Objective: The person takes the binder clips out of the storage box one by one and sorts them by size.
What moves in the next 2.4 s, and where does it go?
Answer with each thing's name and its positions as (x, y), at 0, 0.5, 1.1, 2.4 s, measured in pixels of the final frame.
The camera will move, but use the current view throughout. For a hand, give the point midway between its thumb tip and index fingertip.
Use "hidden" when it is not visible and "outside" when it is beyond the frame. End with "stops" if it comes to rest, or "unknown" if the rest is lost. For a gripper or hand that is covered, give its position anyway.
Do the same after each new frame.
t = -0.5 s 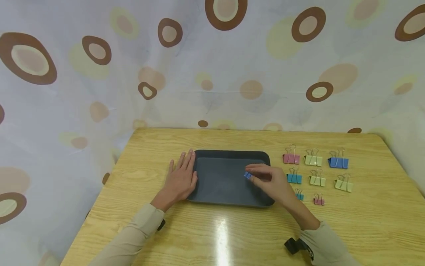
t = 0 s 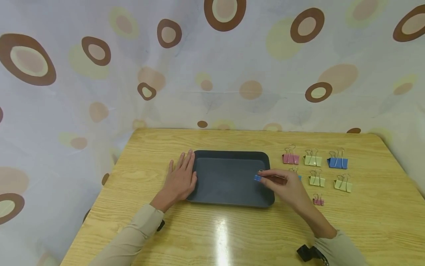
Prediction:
small blue binder clip: (258, 178) (272, 183) (292, 187) (342, 201)
right hand: (263, 177) (277, 180) (296, 185) (345, 198)

